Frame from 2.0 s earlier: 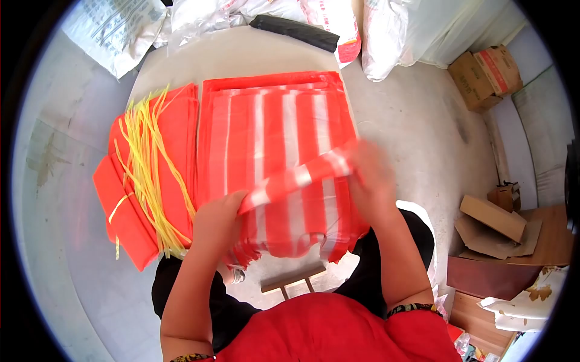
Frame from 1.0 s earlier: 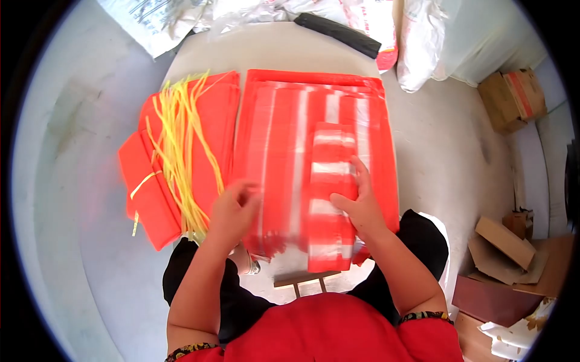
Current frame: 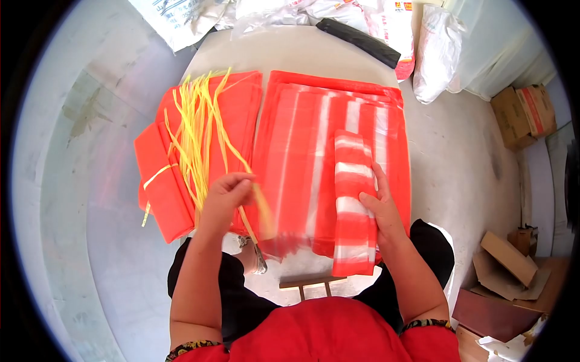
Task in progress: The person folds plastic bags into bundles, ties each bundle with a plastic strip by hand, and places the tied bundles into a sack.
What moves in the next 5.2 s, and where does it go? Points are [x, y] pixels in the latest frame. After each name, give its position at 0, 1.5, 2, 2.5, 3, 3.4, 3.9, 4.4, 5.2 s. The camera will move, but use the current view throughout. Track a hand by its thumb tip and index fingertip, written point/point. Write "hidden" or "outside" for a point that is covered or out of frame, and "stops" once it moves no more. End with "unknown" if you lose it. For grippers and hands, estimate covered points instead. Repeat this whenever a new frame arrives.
folded red-and-white striped plastic bag bundle: [354, 203] [356, 199] [360, 199] [360, 200] [363, 203] [359, 202] [360, 203] [352, 201] [369, 202]
yellow plastic tie strip: [240, 161] [383, 202] [346, 185] [339, 182] [345, 190] [347, 190] [354, 199] [348, 196] [351, 206]
left hand: [249, 182]/[255, 178] [346, 210]/[342, 193] [342, 209]/[338, 183] [323, 214]/[321, 209] [347, 204]/[352, 191] [346, 196]/[343, 196] [349, 200]/[349, 195] [330, 195]/[321, 196] [345, 221]/[342, 220]
right hand: [359, 195]/[370, 167] [401, 216]/[404, 216] [362, 204]/[352, 192] [353, 204]/[349, 186] [345, 203]/[345, 201] [360, 203]/[356, 192] [355, 206]/[357, 202] [366, 201]/[367, 192] [353, 214]/[362, 213]

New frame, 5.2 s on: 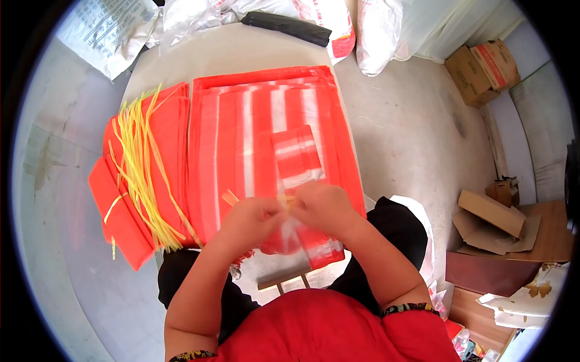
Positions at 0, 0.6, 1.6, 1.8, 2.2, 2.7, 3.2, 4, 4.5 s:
folded red-and-white striped plastic bag bundle: [305, 192] [305, 195] [300, 195] [300, 195] [297, 195] [292, 193] [274, 200] [275, 198] [263, 198]
yellow plastic tie strip: [286, 200] [296, 191] [292, 196] [292, 192] [289, 198] [280, 199] [277, 200] [279, 205] [267, 206]
left hand: [282, 218]/[280, 217] [292, 202]/[288, 199] [284, 194]/[284, 199] [283, 191]/[284, 197] [259, 191]/[256, 185] [271, 203]/[276, 200] [262, 194]/[270, 187] [235, 170]/[250, 163] [205, 165]/[218, 154]
right hand: [292, 207]/[302, 205] [294, 202]/[296, 197] [295, 200]/[290, 180] [296, 200]/[290, 180] [312, 210]/[304, 192] [311, 207]/[301, 172] [289, 205]/[290, 170] [288, 210]/[294, 173] [287, 232]/[276, 193]

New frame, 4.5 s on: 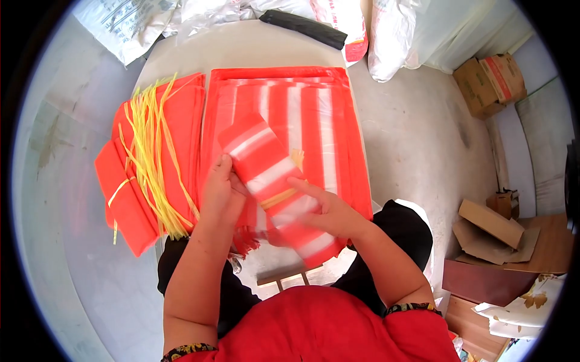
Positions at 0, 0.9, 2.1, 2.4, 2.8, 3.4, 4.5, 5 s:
folded red-and-white striped plastic bag bundle: [276, 188] [445, 240] [404, 244] [405, 243] [404, 241] hidden hidden hidden
yellow plastic tie strip: [280, 196] [447, 236] [404, 246] [404, 246] [403, 244] hidden hidden hidden
batch of red-and-white striped plastic bags: [285, 152] [285, 152] [285, 152] [285, 152] [285, 152] [285, 152] [285, 152] [277, 161]
left hand: [221, 152]/[234, 143] [275, 207]/[278, 168] [281, 203]/[280, 168] [285, 203]/[280, 168] [284, 205]/[283, 169] [254, 217]/[256, 179] [250, 193]/[251, 161] [266, 207]/[263, 203]
right hand: [299, 222]/[289, 184] [446, 255]/[453, 233] [403, 263]/[416, 248] [399, 257]/[413, 244] [392, 253]/[407, 242] [377, 195]/[390, 161] [293, 219]/[281, 207] [286, 210]/[276, 183]

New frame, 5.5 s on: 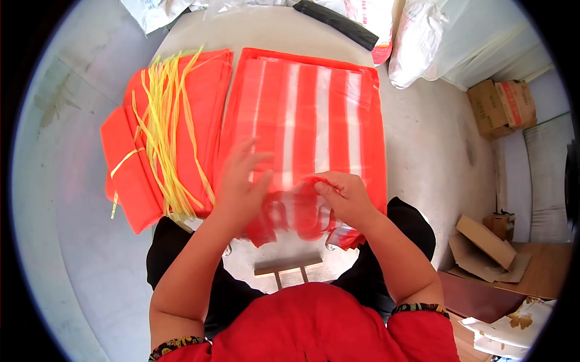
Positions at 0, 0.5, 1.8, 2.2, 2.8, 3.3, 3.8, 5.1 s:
left hand: [268, 171]/[268, 156] [235, 167]/[225, 149] [265, 189]/[273, 176] [246, 166]/[258, 155] [259, 200]/[261, 183] [266, 203]/[275, 188] [282, 212]/[302, 195] [294, 197]/[302, 187]
right hand: [315, 185]/[307, 180] [329, 169]/[314, 169] [286, 202]/[284, 171] [279, 196]/[283, 158] [277, 185]/[280, 151] [310, 187]/[309, 174] [315, 193]/[315, 178] [377, 174]/[379, 155]

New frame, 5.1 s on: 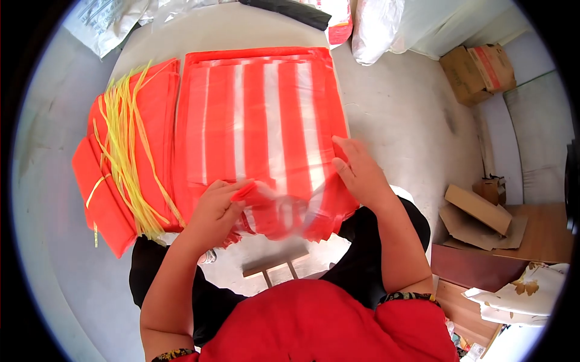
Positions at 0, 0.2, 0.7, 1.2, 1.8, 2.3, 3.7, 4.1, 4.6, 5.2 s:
left hand: [245, 200]/[254, 188] [241, 197]/[249, 189] [236, 195]/[242, 191] [244, 217]/[264, 198] [244, 225]/[256, 209] [246, 226]/[266, 209] [251, 208]/[257, 198] [257, 198]/[252, 191] [250, 192]/[249, 183] [235, 200]/[246, 179]
right hand: [336, 160]/[337, 139] [336, 163]/[333, 141] [340, 158]/[336, 139] [350, 220]/[319, 210] [301, 195]/[274, 184] [289, 188]/[265, 172] [263, 186]/[247, 160] [276, 179]/[266, 168] [274, 210]/[267, 197] [282, 197]/[265, 181]

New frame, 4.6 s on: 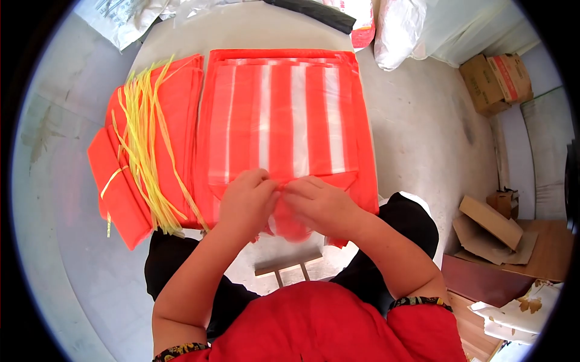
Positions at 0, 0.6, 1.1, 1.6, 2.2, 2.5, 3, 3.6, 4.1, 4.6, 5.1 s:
batch of red-and-white striped plastic bags: [281, 149] [280, 149] [278, 163] [278, 158] [288, 156] [285, 156] [293, 179] [289, 169] stops
left hand: [273, 194]/[273, 184] [258, 201]/[271, 180] [235, 200]/[227, 188] [230, 178]/[223, 175] [222, 206]/[221, 185] [211, 200]/[220, 178] [211, 201]/[214, 192] [213, 165]/[214, 170] [221, 168]/[209, 162] [262, 205]/[270, 163] [235, 199]/[251, 170]
right hand: [296, 213]/[290, 199] [305, 200]/[289, 184] [304, 188]/[310, 193] [322, 175]/[322, 155] [343, 207]/[338, 182] [351, 195]/[336, 175] [365, 187]/[359, 179] [356, 172]/[350, 151] [360, 167]/[365, 146] [313, 205]/[305, 164] [341, 193]/[328, 168]

